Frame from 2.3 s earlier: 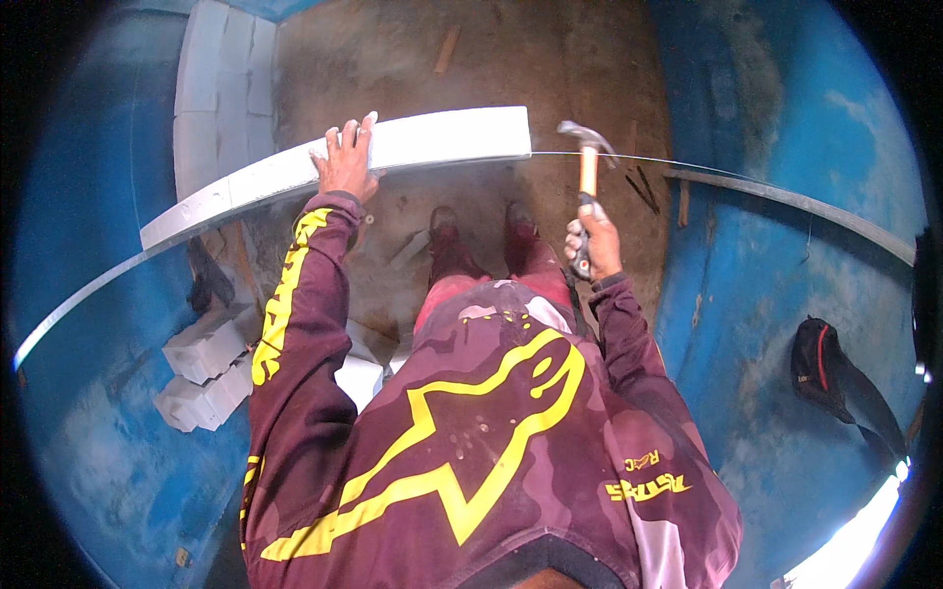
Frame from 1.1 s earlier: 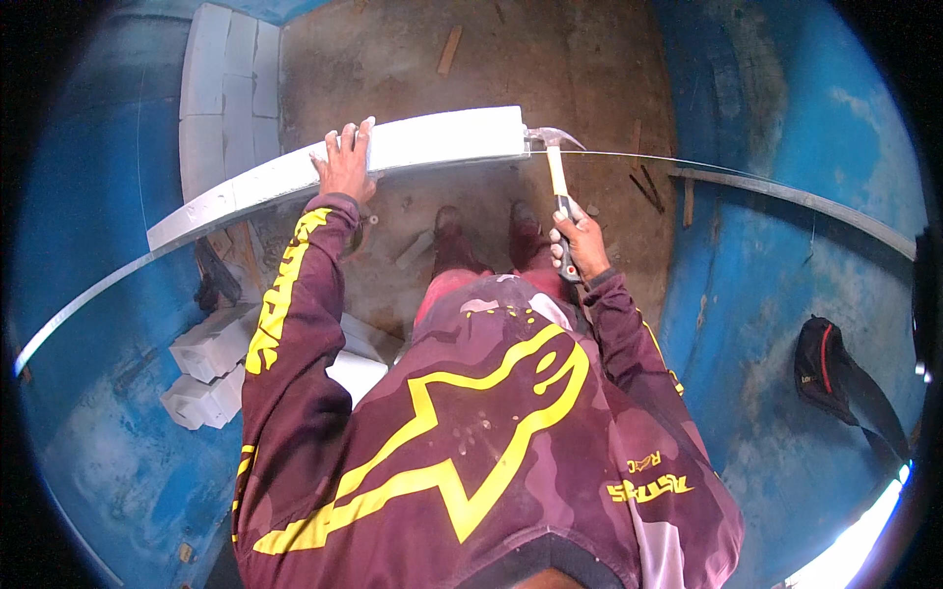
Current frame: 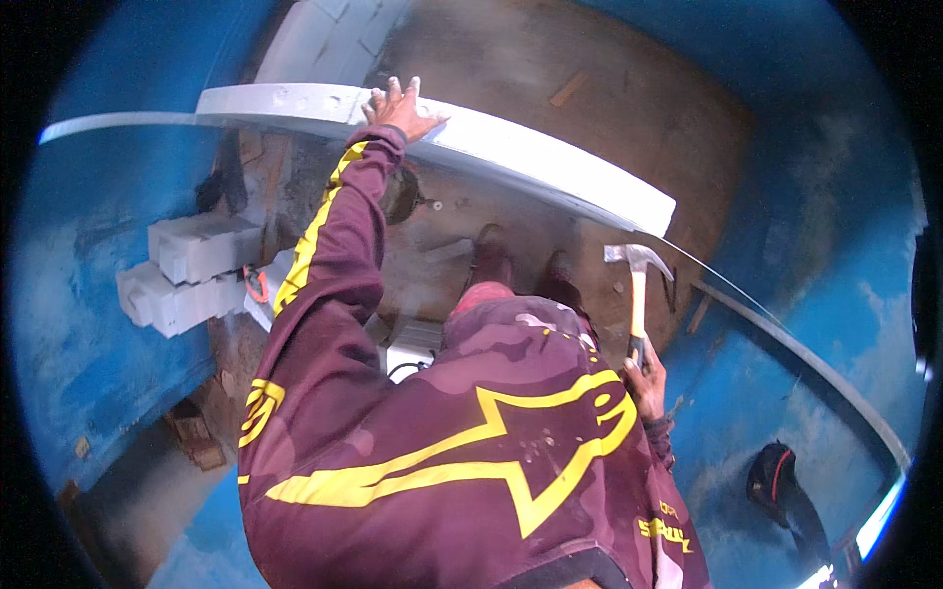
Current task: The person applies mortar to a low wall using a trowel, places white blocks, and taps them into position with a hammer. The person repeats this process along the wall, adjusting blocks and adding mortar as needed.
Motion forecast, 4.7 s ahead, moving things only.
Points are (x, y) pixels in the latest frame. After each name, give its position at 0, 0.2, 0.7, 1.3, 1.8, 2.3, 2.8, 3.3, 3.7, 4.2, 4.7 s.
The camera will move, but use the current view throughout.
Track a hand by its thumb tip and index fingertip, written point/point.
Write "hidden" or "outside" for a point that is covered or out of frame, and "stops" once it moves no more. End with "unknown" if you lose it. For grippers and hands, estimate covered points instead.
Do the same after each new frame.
claw hammer: (638, 315) (626, 317) (698, 311) (648, 274) (651, 274) (671, 288) (644, 275) (640, 307) (590, 212) (553, 170) (551, 161)
left hand: (445, 119)/(413, 78) (511, 147)/(480, 93) (527, 160)/(493, 115) unknown
right hand: (628, 362)/(638, 332) (615, 361)/(620, 336) (686, 312)/(684, 314) (634, 290)/(637, 277) (642, 290)/(649, 276) (658, 294)/(659, 290) (630, 293)/(633, 288) (636, 351)/(644, 323) (605, 261)/(612, 223) (574, 213)/(575, 174) (586, 200)/(575, 162)

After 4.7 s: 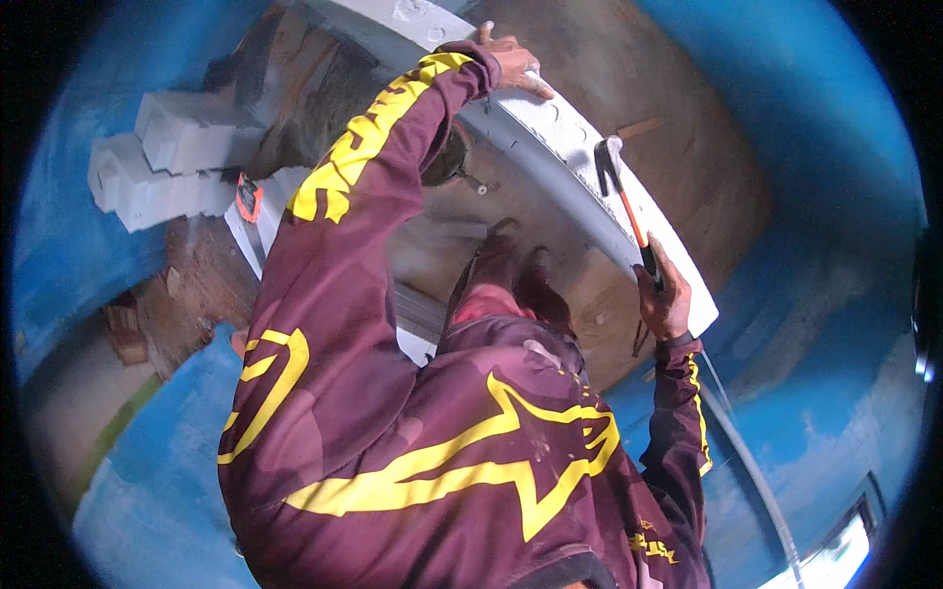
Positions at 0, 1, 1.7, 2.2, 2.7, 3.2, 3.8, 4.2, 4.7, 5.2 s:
mortar trowel: (464, 177) (464, 177) (454, 167) (484, 188) (491, 153) (537, 248) (571, 265) (621, 292) (635, 340) (647, 340)
left hand: (549, 100)/(531, 73) (473, 316)/(461, 307) (456, 329)/(450, 319) (461, 328)/(455, 322) (470, 321)/(463, 316) (425, 340)/(418, 334) (454, 353)/(449, 343) (416, 381)/(408, 375) (451, 366)/(443, 357) (450, 373)/(442, 364)
right hand: (641, 270)/(652, 233) (492, 221)/(499, 194) (479, 188)/(487, 175) (504, 208)/(513, 207) (520, 196)/(532, 187) (541, 287)/(554, 270) (566, 287)/(577, 269) (616, 307)/(622, 297) (613, 362)/(621, 351) (604, 349)/(622, 344)

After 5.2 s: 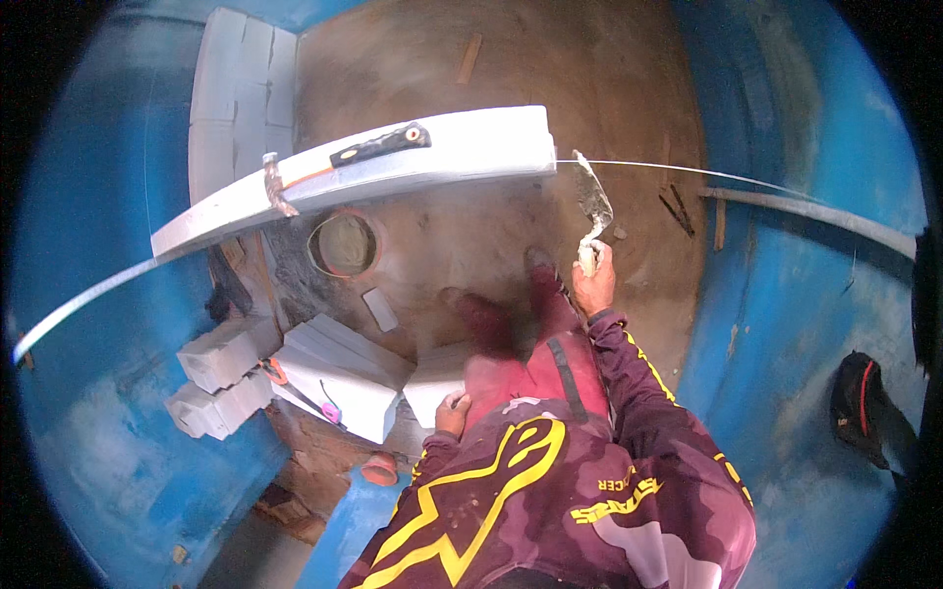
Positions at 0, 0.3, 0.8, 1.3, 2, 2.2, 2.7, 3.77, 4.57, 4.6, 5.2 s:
mortar trowel: (597, 214) (564, 208) (546, 228) (534, 250) (377, 231) (374, 253) (348, 266) (530, 158) (546, 211) (553, 204) (533, 220)
left hand: (467, 398)/(462, 393) (448, 413)/(446, 409) (422, 394)/(417, 389) (449, 395)/(443, 389) (463, 381)/(447, 373) (456, 381)/(441, 373) (470, 383)/(454, 373) (463, 395)/(450, 384) (464, 404)/(449, 394) (464, 401)/(450, 391) (468, 399)/(456, 390)
right hand: (576, 264)/(592, 242) (528, 254)/(550, 235) (523, 274)/(541, 260) (504, 295)/(519, 284) (394, 240)/(397, 234) (393, 263)/(395, 256) (376, 272)/(378, 270) (517, 196)/(528, 185) (525, 253)/(534, 246) (532, 250)/(541, 243) (515, 259)/(525, 251)

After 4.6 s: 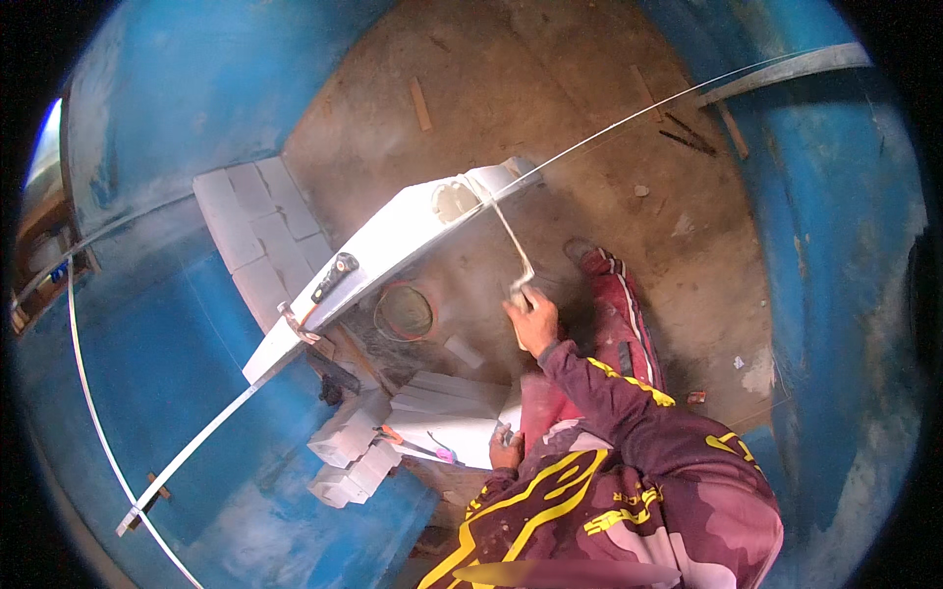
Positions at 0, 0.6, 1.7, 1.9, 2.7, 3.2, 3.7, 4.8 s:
mortar trowel: (513, 246) (501, 270) (434, 299) (435, 299) (418, 333) stops
small cut white block: (464, 352) (464, 352) (464, 352) (464, 352) (470, 341) (484, 368) (514, 402) (369, 437)
left hand: (519, 434)/(508, 427) (526, 429)/(517, 422) (609, 430)/(608, 431) (614, 412)/(620, 420) (545, 381)/(557, 413) (534, 392)/(536, 406) (487, 400)/(504, 379) (358, 448)/(315, 412)
right hand: (506, 302)/(516, 289) (494, 316)/(504, 303) (459, 299)/(455, 290) (455, 290)/(450, 282) (476, 335)/(466, 346) (478, 364)/(489, 355) (493, 400)/(501, 374) (345, 324)/(334, 310)

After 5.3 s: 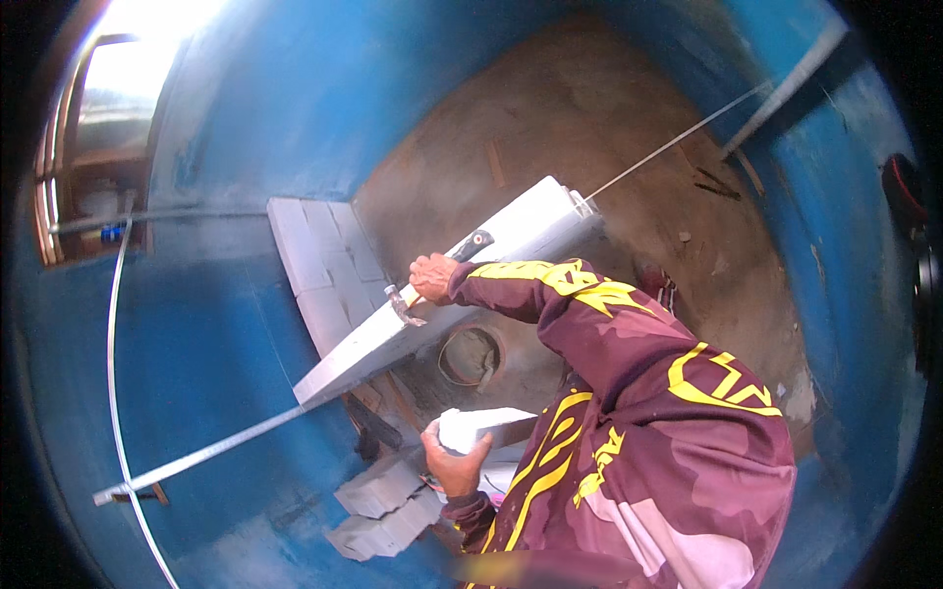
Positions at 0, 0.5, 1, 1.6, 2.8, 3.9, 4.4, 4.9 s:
claw hammer: (442, 268) (687, 194) (750, 302) (661, 257) (633, 246) (645, 245) stops
small cut white block: (480, 427) (470, 213) (578, 154) (573, 179) (580, 190) (582, 196) stops
left hand: (488, 437)/(444, 419) (468, 226)/(413, 179) (577, 162)/(543, 123) (574, 194)/(545, 149) (577, 208)/(566, 158) (571, 181)/(574, 171) stops
right hand: (428, 292)/(426, 284) (684, 212)/(679, 201) (744, 302)/(742, 301) (648, 240)/(645, 240) (622, 232)/(616, 229) (634, 227)/(627, 227) (637, 232)/(630, 229) (640, 234)/(632, 232)

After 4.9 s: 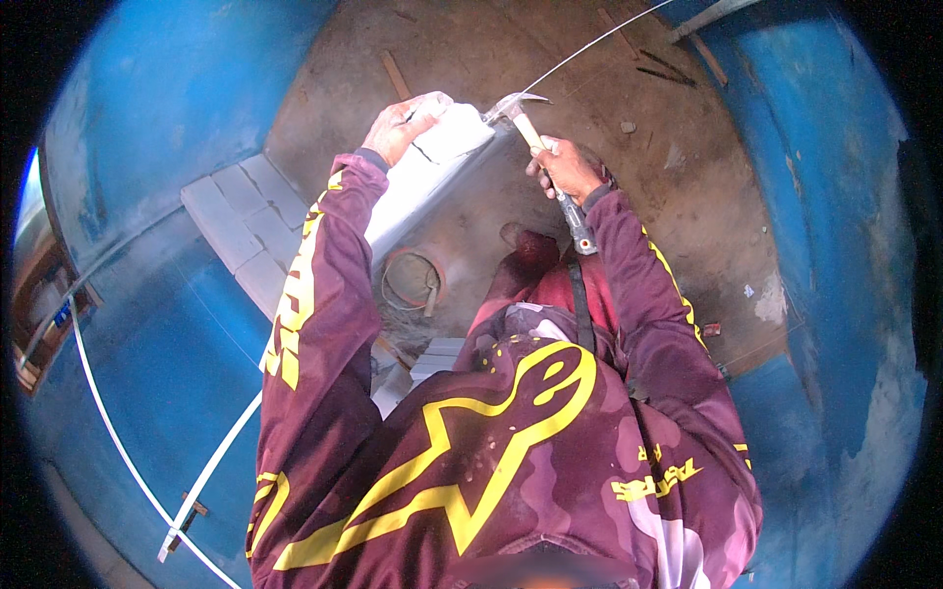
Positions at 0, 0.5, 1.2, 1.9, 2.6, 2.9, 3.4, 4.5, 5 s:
claw hammer: (547, 165) (547, 166) (566, 149) (539, 158) (536, 169) (555, 163) (543, 171) (472, 215) (523, 200)
small cut white block: (449, 130) (450, 129) (449, 128) (439, 137) (432, 144) stops
left hand: (434, 119)/(441, 104) (444, 117)/(443, 102) (447, 117)/(441, 104) (434, 126)/(431, 114) (424, 137)/(423, 124) (416, 143)/(417, 131) (427, 145)/(425, 132) (410, 122)/(404, 113) (422, 136)/(395, 123)
right hand: (532, 152)/(526, 148) (532, 155)/(527, 135) (558, 128)/(553, 115) (524, 147)/(524, 128) (521, 154)/(520, 134) (541, 141)/(541, 123) (527, 154)/(526, 136) (476, 192)/(473, 193) (511, 173)/(512, 176)

